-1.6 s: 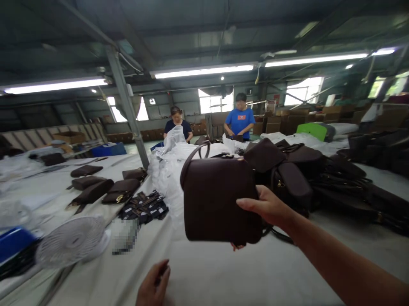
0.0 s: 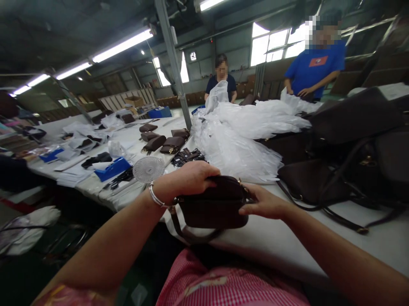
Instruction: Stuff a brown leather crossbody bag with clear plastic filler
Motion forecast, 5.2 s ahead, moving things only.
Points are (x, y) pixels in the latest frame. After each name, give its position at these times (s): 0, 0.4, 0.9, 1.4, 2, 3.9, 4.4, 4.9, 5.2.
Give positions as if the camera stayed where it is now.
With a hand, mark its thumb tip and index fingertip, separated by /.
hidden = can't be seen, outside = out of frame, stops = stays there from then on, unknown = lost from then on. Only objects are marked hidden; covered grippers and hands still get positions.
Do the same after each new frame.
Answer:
brown leather crossbody bag: (213, 204) (220, 188) (219, 185) (220, 189) (222, 185) hidden (225, 186) stops
left hand: (214, 187)/(216, 188) (218, 175)/(219, 174) (237, 231)/(244, 200) (188, 209)/(190, 208) (217, 231)/(225, 210) unknown

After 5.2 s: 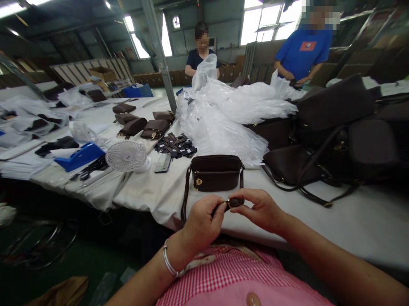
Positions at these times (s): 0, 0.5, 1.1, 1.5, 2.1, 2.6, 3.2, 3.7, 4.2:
brown leather crossbody bag: (216, 173) (216, 173) (214, 174) (215, 176) (216, 180) (210, 177) (209, 181) stops
left hand: (225, 206)/(228, 210) (236, 215)/(234, 198) (233, 214)/(235, 210) (222, 197)/(221, 192) (214, 187)/(214, 181) (214, 190)/(213, 184) (184, 172)/(185, 179) (182, 179)/(181, 181) (185, 178)/(185, 184)
right hand: (231, 210)/(229, 204) (235, 207)/(231, 197) (233, 211)/(238, 212) (256, 186)/(261, 194) (261, 180)/(266, 185) (230, 182)/(233, 184) (214, 180)/(224, 187) (225, 179)/(231, 185) (227, 176)/(234, 182)

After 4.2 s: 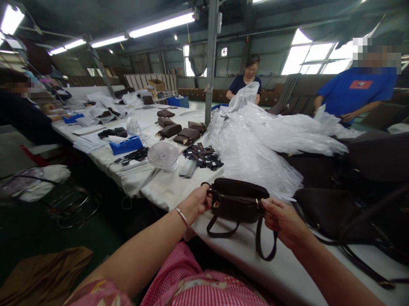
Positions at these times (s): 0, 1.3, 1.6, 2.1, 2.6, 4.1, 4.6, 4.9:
brown leather crossbody bag: (238, 201) (241, 203) (239, 203) (245, 205) (247, 206) (253, 208) (252, 208) (247, 207)
right hand: (261, 200)/(265, 209) (274, 204)/(277, 212) (274, 207)/(277, 217) (309, 220)/(315, 226) unknown

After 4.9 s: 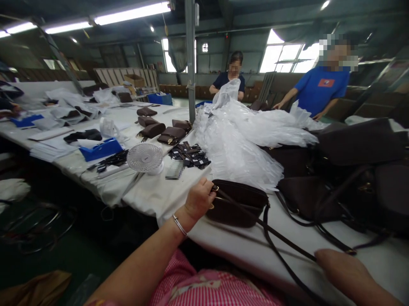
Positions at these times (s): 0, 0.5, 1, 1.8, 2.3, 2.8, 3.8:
left hand: (210, 190)/(212, 190) (210, 204)/(213, 198) (216, 209)/(208, 209) (219, 196)/(216, 193) (214, 192)/(218, 189) (219, 194)/(222, 191) (207, 189)/(217, 181)
right hand: (318, 262)/(318, 269) (213, 201)/(214, 206) (211, 204)/(211, 208) (315, 232)/(310, 239) (296, 206)/(293, 205) (357, 267)/(330, 288) (253, 202)/(250, 194)

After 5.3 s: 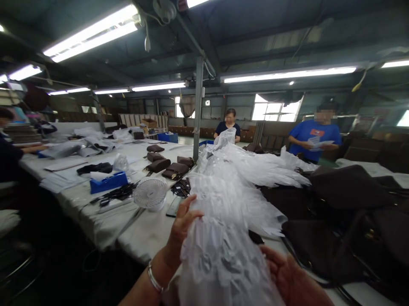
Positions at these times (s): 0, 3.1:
clear plastic filler sheet: (220, 251) (250, 263)
left hand: (199, 220)/(203, 217) (220, 229)/(225, 228)
right hand: (279, 255)/(260, 248) (256, 238)/(245, 215)

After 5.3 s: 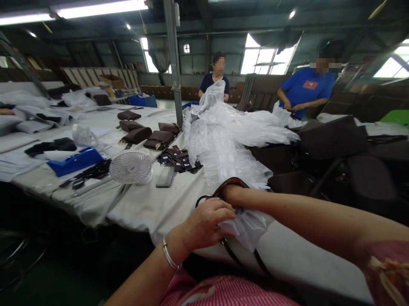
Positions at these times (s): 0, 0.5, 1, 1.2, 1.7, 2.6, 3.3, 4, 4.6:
brown leather crossbody bag: (227, 200) (222, 201) (227, 192) (228, 189) (229, 210) (228, 219) (231, 207) (235, 208) (229, 206)
clear plastic filler sheet: (246, 225) (241, 223) (231, 204) (227, 196) (229, 211) (232, 217) (234, 200) (236, 200) (227, 192)
left hand: (236, 233)/(239, 219) (218, 209)/(223, 208) (215, 200)/(221, 192) (215, 200)/(223, 191) (213, 208)/(215, 208) (237, 200)/(236, 202) (238, 198)/(236, 191) (225, 212)/(226, 211) (225, 217)/(224, 204)

